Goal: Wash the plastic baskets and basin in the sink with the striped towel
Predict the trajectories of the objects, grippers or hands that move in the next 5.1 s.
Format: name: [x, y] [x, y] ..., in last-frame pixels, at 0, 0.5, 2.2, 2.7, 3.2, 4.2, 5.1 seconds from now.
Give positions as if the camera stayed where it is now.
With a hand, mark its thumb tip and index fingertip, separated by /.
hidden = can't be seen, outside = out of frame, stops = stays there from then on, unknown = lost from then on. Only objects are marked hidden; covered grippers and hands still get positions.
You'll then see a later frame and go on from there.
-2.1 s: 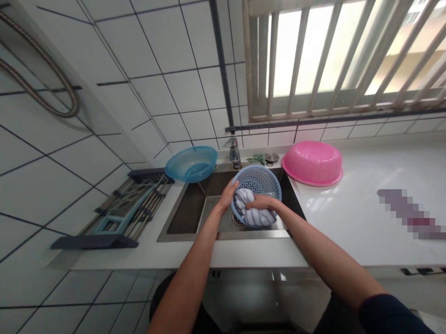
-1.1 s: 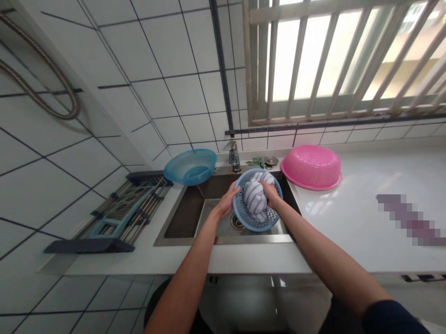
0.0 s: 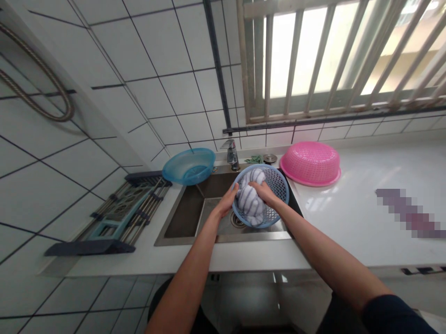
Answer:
light blue perforated basket: [261, 196] [253, 193] [254, 195] [261, 193] [259, 195] [253, 194] [260, 199]
white striped towel: [252, 198] [253, 196] [251, 199] [251, 208] [251, 194] [255, 193] hidden
left hand: [238, 182]/[242, 180] [237, 184]/[238, 180] [236, 182]/[235, 181] [236, 181]/[240, 182] [240, 183]/[240, 177] [238, 193]/[238, 185] [240, 183]/[245, 181]
right hand: [250, 183]/[248, 181] [251, 186]/[250, 186] [244, 191]/[242, 189] [243, 196]/[240, 193] [257, 177]/[254, 177] [258, 180]/[258, 177] unknown

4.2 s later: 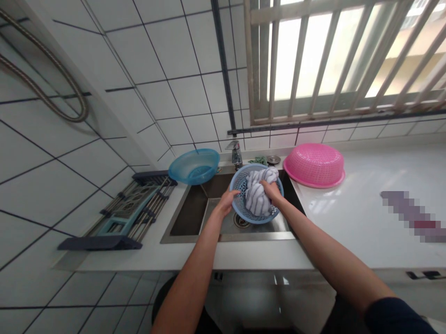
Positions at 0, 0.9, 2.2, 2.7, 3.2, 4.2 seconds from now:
white striped towel: [259, 193] hidden [252, 203] hidden hidden [254, 204]
left hand: [242, 193]/[241, 185] [244, 183]/[249, 181] [246, 187]/[237, 176] [243, 185]/[237, 171] [243, 186]/[244, 176] [239, 185]/[246, 185]

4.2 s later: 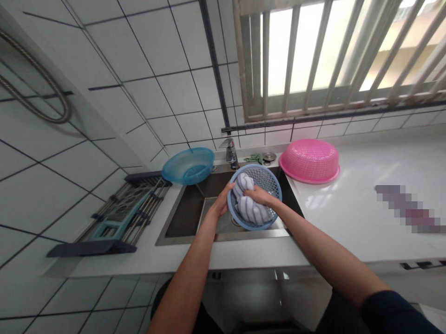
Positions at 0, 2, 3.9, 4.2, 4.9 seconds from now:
light blue perforated basket: [256, 196] [251, 178] [235, 203] [238, 206] [235, 204]
white striped towel: [250, 202] [246, 215] [239, 190] [241, 195] [239, 186]
left hand: [235, 184]/[242, 183] [228, 189]/[233, 189] [212, 183]/[217, 189] [220, 184]/[223, 188] [221, 184]/[225, 187]
right hand: [245, 194]/[242, 192] [249, 195]/[249, 190] [238, 199]/[235, 196] [242, 187]/[237, 187] [238, 185]/[236, 182]

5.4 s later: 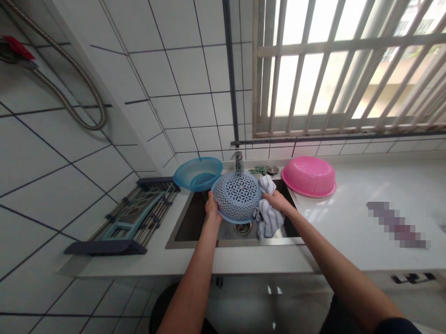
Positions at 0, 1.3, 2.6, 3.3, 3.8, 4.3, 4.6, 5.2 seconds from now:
light blue perforated basket: [238, 197] [265, 195] [311, 174] stops
white striped towel: [268, 210] [277, 251] hidden [265, 202] [267, 198] [258, 200] [258, 204] [251, 206]
translucent blue plastic basin: [199, 173] [199, 173] [199, 173] [200, 180] [230, 199] [261, 201] [266, 205] [258, 195]
left hand: [211, 192]/[217, 192] [233, 191]/[239, 195] [217, 190]/[219, 195] [196, 190]/[186, 192] [226, 205]/[208, 196] [246, 189]/[243, 186] [250, 192]/[250, 188] [245, 189]/[243, 181]
right hand: [263, 195]/[263, 194] [289, 209]/[284, 205] unknown

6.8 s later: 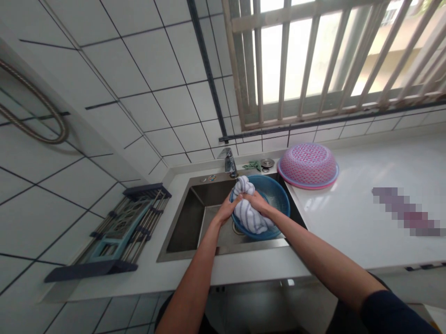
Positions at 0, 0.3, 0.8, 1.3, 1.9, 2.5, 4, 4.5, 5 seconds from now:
white striped towel: [248, 208] [254, 198] [257, 197] [246, 211] [256, 194] [253, 204] [254, 199] [246, 204] [255, 199]
translucent blue plastic basin: [261, 207] [261, 205] [262, 202] [259, 203] [256, 205] [261, 201] hidden [255, 201] [247, 197]
right hand: [242, 194]/[240, 191] [252, 182]/[251, 180] [254, 179]/[254, 178] [240, 202]/[237, 197] [260, 175]/[261, 173] [247, 188]/[246, 186] [251, 185]/[254, 183] [242, 203]/[239, 200] [255, 198]/[256, 195]

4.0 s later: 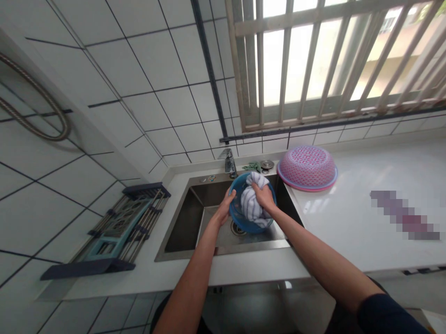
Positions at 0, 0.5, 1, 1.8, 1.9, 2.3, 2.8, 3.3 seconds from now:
white striped towel: [254, 199] [245, 205] [254, 200] [253, 203] [252, 203] [252, 205] [250, 207] [251, 198]
right hand: [251, 186]/[253, 184] [242, 204]/[239, 200] [255, 199]/[256, 196] unknown

